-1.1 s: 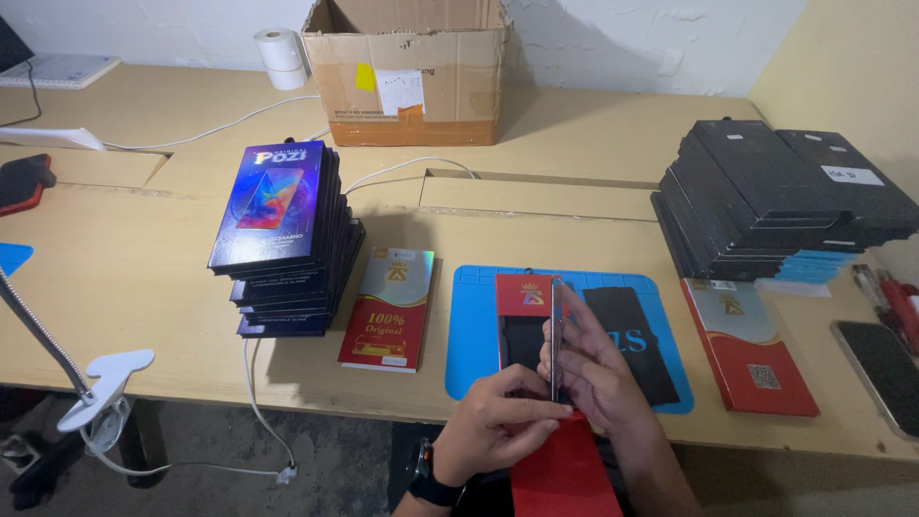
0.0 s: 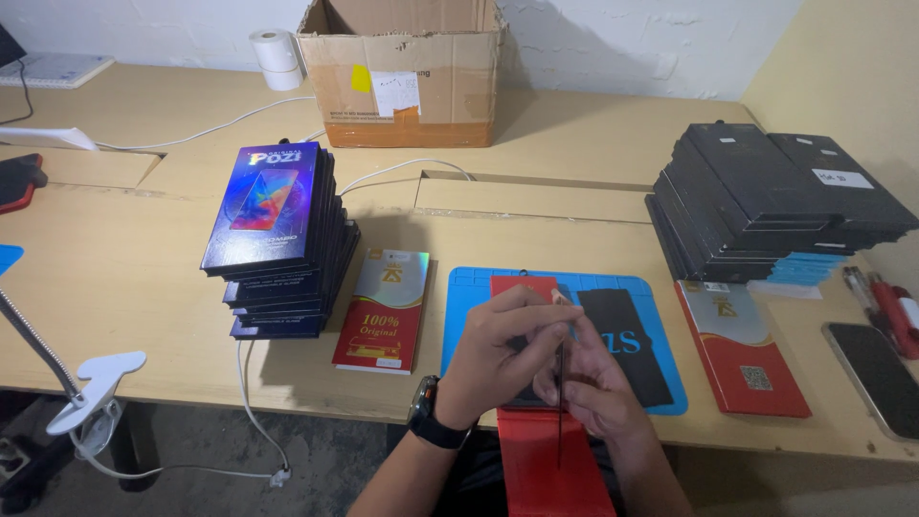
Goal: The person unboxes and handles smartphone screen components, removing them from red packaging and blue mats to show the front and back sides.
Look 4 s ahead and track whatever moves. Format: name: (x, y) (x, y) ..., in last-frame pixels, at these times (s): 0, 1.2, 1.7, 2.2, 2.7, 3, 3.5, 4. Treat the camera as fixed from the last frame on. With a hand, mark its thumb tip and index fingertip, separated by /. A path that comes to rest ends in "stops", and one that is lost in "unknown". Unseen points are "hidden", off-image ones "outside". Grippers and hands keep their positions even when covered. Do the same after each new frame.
black smartphone screen panel: (560, 376) (570, 334) (536, 310) (534, 312) (526, 312) (511, 300) stops
clear protective film with gold logo: hidden hidden (536, 310) (536, 312) (529, 312) (519, 312) (512, 336) (517, 340)
left hand: (560, 327)/(578, 312) (512, 364)/(518, 346) (479, 344)/(486, 351) (483, 350)/(488, 346) (480, 348)/(480, 355) (466, 338)/(460, 348) (451, 334)/(456, 322) (451, 334)/(453, 311)
right hand: (556, 387)/(554, 295) (587, 323)/(593, 285) (612, 314)/(603, 294) (607, 316)/(607, 304) (591, 325)/(590, 315) (567, 337)/(563, 331) (588, 337)/(582, 334) (598, 342)/(590, 339)

